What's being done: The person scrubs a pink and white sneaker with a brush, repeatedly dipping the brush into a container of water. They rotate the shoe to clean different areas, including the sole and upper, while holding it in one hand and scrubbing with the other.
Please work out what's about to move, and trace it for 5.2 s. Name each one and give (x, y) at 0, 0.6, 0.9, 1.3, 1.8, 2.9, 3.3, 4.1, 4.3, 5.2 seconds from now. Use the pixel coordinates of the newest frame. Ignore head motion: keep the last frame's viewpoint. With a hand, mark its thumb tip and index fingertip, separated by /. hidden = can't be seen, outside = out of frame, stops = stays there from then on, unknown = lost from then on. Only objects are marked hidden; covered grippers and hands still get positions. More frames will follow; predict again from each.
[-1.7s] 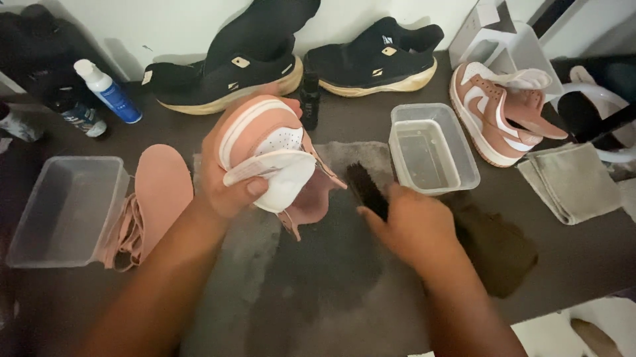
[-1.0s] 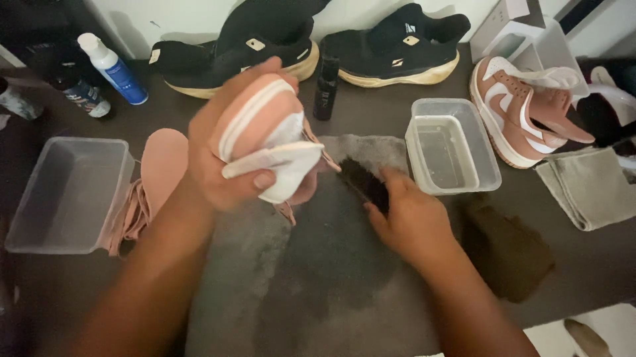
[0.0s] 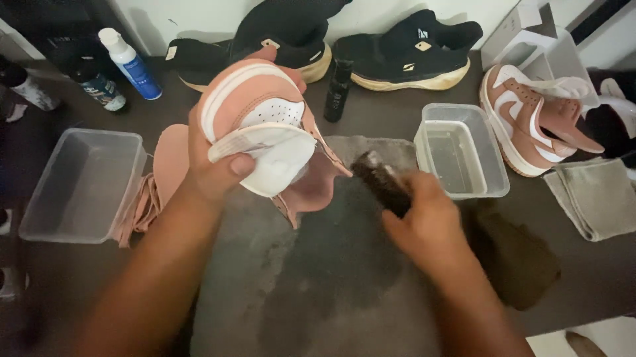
pink and white sneaker: (270, 141) (297, 149) (301, 151) (312, 168) (314, 164) (315, 167) (315, 167) (316, 168) (314, 169) (322, 178)
wooden brush with dark bristles: (383, 184) (493, 145) (469, 155) (462, 160) (462, 162) (461, 164) (461, 164) (468, 156) (471, 151) (487, 147)
left hand: (254, 159)/(272, 68) (273, 170)/(292, 69) (277, 173)/(295, 74) (309, 195)/(319, 96) (307, 190)/(319, 93) (310, 192)/(317, 93) (311, 191)/(317, 95) (315, 193)/(318, 99) (306, 192)/(314, 93) (308, 195)/(316, 97)
right hand: (387, 212)/(406, 180) (505, 162)/(514, 141) (476, 169)/(482, 146) (466, 171)/(468, 153) (462, 172)/(466, 154) (462, 173)/(465, 155) (462, 174)/(461, 153) (473, 166)/(475, 147) (474, 164)/(485, 142) (493, 157)/(518, 127)

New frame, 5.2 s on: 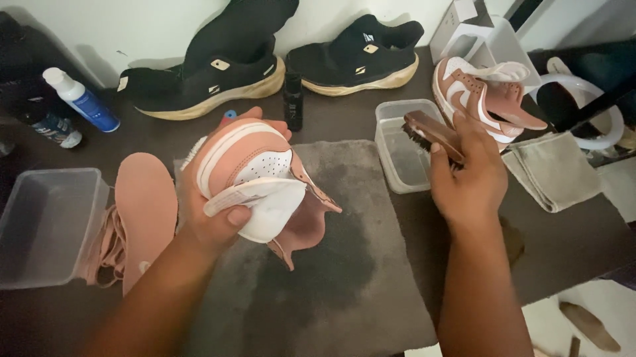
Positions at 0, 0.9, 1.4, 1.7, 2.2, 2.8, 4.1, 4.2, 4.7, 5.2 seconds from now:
pink and white sneaker: (262, 190) (243, 177) (238, 173) (245, 184) (247, 185) (257, 191) (251, 181) (252, 180) (259, 185) (257, 184)
wooden brush with dark bristles: (434, 138) (438, 142) (312, 227) (298, 242) (317, 249) (310, 250) (322, 267) (319, 265) (319, 256) (322, 256)
left hand: (243, 209)/(251, 113) (218, 188)/(241, 121) (215, 182)/(229, 96) (219, 198)/(242, 108) (233, 201)/(257, 116) (240, 210)/(263, 117) (230, 205)/(265, 121) (231, 202)/(270, 121) (235, 208)/(279, 118) (236, 208)/(271, 119)
right hand: (441, 147)/(459, 116) (479, 153)/(469, 155) (318, 255)/(321, 237) (317, 280)/(295, 261) (333, 265)/(319, 245) (318, 273)/(303, 259) (337, 309)/(319, 269) (311, 304)/(303, 280) (311, 284)/(294, 249) (315, 282)/(306, 252)

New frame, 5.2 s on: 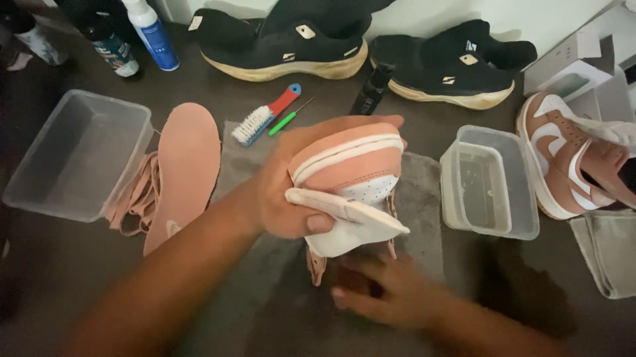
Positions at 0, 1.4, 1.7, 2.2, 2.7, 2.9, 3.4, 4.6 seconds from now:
pink and white sneaker: (348, 196) (345, 196) (348, 196) (351, 199) (348, 199) (348, 195) (352, 204) (347, 172)
wooden brush with dark bristles: (356, 272) (352, 299) (354, 281) (350, 282) (353, 282) (356, 274) (354, 299) (360, 266)
left hand: (324, 224)/(380, 121) (316, 222)/(381, 121) (321, 225)/(384, 124) (324, 230)/(385, 123) (322, 226)/(383, 125) (322, 221)/(379, 123) (326, 233)/(386, 129) (336, 188)/(350, 96)
right hand: (342, 297)/(339, 262) (359, 333)/(356, 322) (348, 300)/(341, 288) (336, 312)/(335, 302) (347, 305)/(342, 302) (350, 290)/(337, 275) (375, 339)/(368, 341) (347, 281)/(352, 291)

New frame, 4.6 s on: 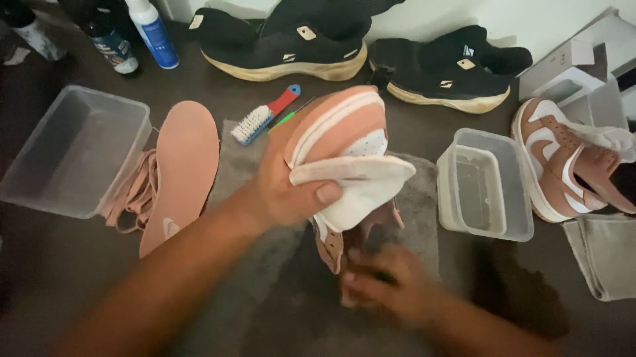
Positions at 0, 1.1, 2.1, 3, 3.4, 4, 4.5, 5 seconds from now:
pink and white sneaker: (348, 171) (352, 174) (364, 211) (364, 214) (365, 216) (366, 219) (367, 217) (371, 225)
wooden brush with dark bristles: (358, 266) (363, 274) (372, 296) (366, 293) (357, 282) (353, 289) (352, 282) (362, 293)
left hand: (337, 185)/(352, 96) (343, 193)/(361, 94) (342, 241)/(395, 136) (340, 241)/(399, 138) (341, 243)/(402, 138) (344, 246)/(406, 144) (343, 247)/(406, 142) (345, 253)/(410, 150)
right hand: (345, 280)/(349, 291) (364, 282)/(353, 264) (373, 325)/(373, 310) (371, 311)/(358, 305) (347, 297)/(349, 276) (344, 296)/(328, 286) (354, 290)/(341, 275) (351, 307)/(343, 314)

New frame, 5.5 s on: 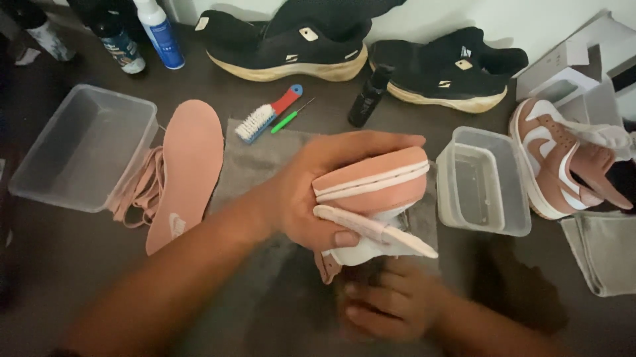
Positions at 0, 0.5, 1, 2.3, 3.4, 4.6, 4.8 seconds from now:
pink and white sneaker: (373, 210) (378, 215) (378, 212) (364, 198) (361, 191) (329, 165) (324, 168)
wooden brush with dark bristles: (360, 292) (351, 288) (348, 286) (347, 270) (342, 287) (384, 260) (367, 256)
left hand: (350, 236)/(410, 142) (354, 239)/(417, 147) (354, 238)/(415, 144) (343, 220)/(402, 132) (337, 214)/(394, 122) (318, 163)/(349, 120) (316, 159)/(342, 123)
right hand: (345, 328)/(352, 312) (340, 299)/(329, 278) (341, 301)/(335, 289) (350, 282)/(338, 268) (347, 312)/(335, 302) (420, 213)/(416, 194) (387, 203)/(380, 198)

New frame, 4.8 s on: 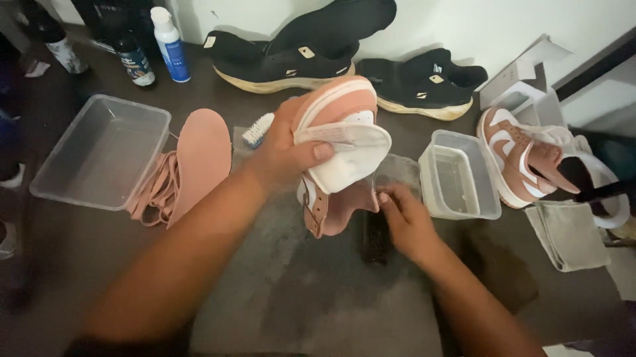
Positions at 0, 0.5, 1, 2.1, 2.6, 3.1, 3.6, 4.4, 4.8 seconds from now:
pink and white sneaker: (340, 155) (343, 158) (344, 159) (351, 168) (357, 176) (344, 161) stops
dark olive cloth: (495, 268) (495, 268) (491, 269) (353, 226) (349, 238) (386, 307) (523, 278) (498, 279) (498, 279)
left hand: (335, 147)/(353, 119) (334, 150)/(352, 128) (339, 153)/(366, 122) (347, 176)/(379, 108) (348, 189)/(383, 122) (337, 163)/(352, 142) (343, 166)/(350, 154) (344, 161)/(358, 144) (343, 155)/(358, 135)
right hand: (383, 195)/(375, 192) (435, 243)/(446, 222) (476, 279)/(507, 255) (333, 254)/(341, 246) (343, 268)/(336, 242) (401, 316)/(380, 277) (524, 295)/(552, 272) (391, 262)/(415, 242) (379, 249)/(397, 228)

